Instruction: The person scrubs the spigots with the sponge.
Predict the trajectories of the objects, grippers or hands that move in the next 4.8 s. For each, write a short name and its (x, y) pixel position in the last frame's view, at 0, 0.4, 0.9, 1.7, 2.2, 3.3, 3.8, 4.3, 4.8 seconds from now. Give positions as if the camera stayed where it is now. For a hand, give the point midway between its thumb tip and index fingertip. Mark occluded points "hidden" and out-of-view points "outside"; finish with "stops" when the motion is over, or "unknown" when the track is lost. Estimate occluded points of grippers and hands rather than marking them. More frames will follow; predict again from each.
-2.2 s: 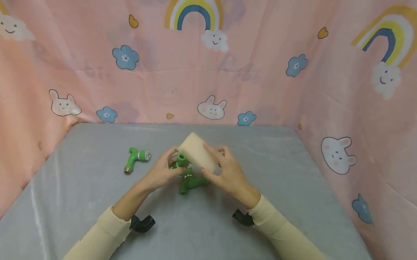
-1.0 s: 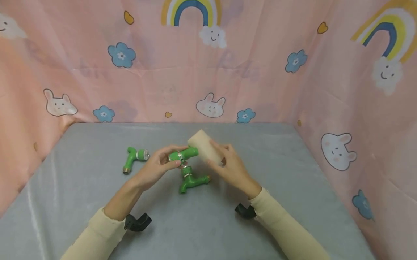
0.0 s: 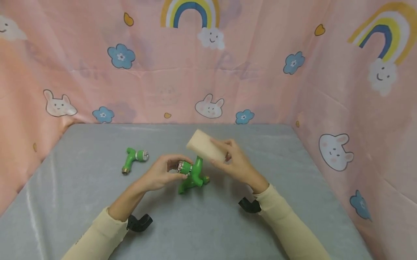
beige sponge: (207, 147) (209, 144) (201, 149) (205, 146) (200, 148) (191, 158) (192, 156) (195, 155) (205, 149)
green spigot: (194, 170) (192, 167) (184, 161) (178, 157) (180, 167) (179, 169) (178, 167) (179, 165) (182, 165)
left hand: (197, 170) (193, 165) (186, 152) (183, 149) (190, 156) (191, 168) stops
right hand: (218, 149) (220, 147) (213, 152) (213, 150) (210, 153) (203, 160) (204, 158) (207, 156) (215, 151)

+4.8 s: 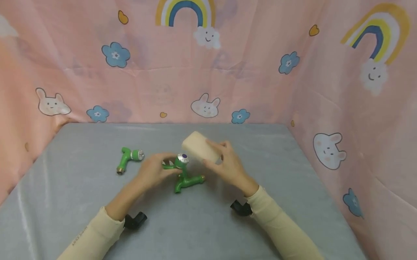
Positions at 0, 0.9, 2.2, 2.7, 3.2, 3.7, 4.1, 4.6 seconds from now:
beige sponge: (201, 148) (205, 147) (206, 146) (206, 146) (204, 146) (189, 157) (206, 142) (207, 144)
green spigot: (178, 164) (159, 178) stops
green spigot: (128, 157) (128, 157) (128, 157) (128, 156) (140, 146) (170, 147) (177, 155) (180, 156)
left hand: (187, 165) (170, 171) (136, 151) (131, 167) (144, 153) (178, 161) stops
right hand: (211, 150) (214, 148) (215, 148) (215, 148) (213, 148) (200, 160) (214, 147) (215, 149)

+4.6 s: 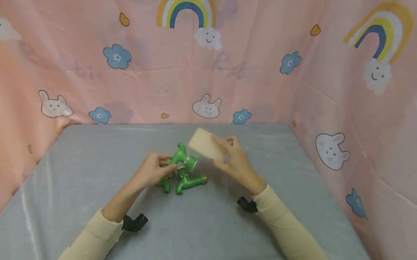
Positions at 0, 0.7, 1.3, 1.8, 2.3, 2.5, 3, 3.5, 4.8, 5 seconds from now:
beige sponge: (208, 145) (194, 155) (197, 151) (204, 146) (210, 146) (199, 149) (200, 150) (201, 150) (210, 143) (200, 146)
green spigot: (182, 157) (181, 168) (183, 165) (182, 161) (180, 159) (175, 158) (176, 159) (179, 160) (180, 156) (178, 157)
left hand: (183, 162) (190, 165) (188, 164) (187, 162) (185, 159) (185, 157) (187, 159) (187, 159) (180, 147) (178, 144)
right hand: (217, 150) (207, 156) (209, 154) (214, 149) (219, 147) (212, 150) (211, 152) (212, 151) (219, 145) (211, 148)

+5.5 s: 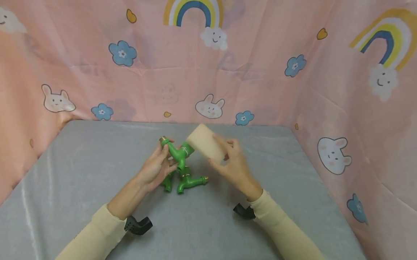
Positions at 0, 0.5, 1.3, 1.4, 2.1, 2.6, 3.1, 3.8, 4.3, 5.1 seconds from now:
beige sponge: (207, 143) (207, 144) (203, 148) (205, 147) (213, 146) (205, 144) (206, 142) (215, 138) (211, 142) (213, 142)
green spigot: (178, 152) (176, 151) (180, 148) (181, 149) (182, 149) (189, 158) stops
left hand: (178, 142) (189, 153) (189, 152) (189, 153) (186, 150) (192, 158) stops
right hand: (216, 147) (217, 148) (216, 150) (216, 151) (223, 148) (217, 147) (218, 146) (226, 141) (222, 145) (222, 146)

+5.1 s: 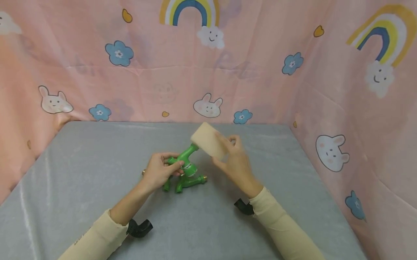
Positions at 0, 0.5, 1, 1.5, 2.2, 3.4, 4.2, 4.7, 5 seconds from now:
beige sponge: (210, 141) (198, 150) (211, 142) (206, 147) (210, 143) (198, 147) (213, 138) (213, 137) (198, 150)
green spigot: (184, 160) (180, 160) (182, 155) (181, 156) (181, 154) (174, 147) (182, 147) (184, 148) (179, 145)
left hand: (189, 159) (187, 158) (187, 158) (187, 159) (186, 155) (184, 149) (183, 153) stops
right hand: (220, 145) (209, 152) (218, 146) (215, 149) (219, 146) (210, 149) (222, 141) (222, 141) (211, 151)

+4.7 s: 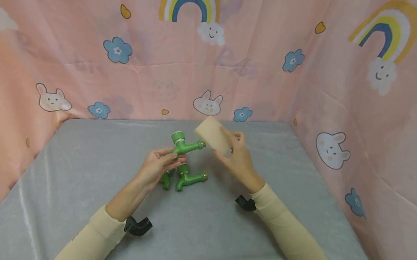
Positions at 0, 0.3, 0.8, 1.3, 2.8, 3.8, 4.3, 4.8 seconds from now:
beige sponge: (214, 135) (198, 148) (204, 145) (205, 142) (213, 139) (209, 137) (208, 137) (201, 140)
green spigot: (184, 146) (179, 143) (186, 153) (188, 160) (189, 159) (189, 157) (189, 155) (184, 153)
left hand: (184, 151) (186, 150) (188, 152) (189, 158) (190, 156) (193, 156) stops
right hand: (222, 139) (212, 150) (216, 148) (217, 147) (224, 141) (221, 142) (221, 140) (213, 147)

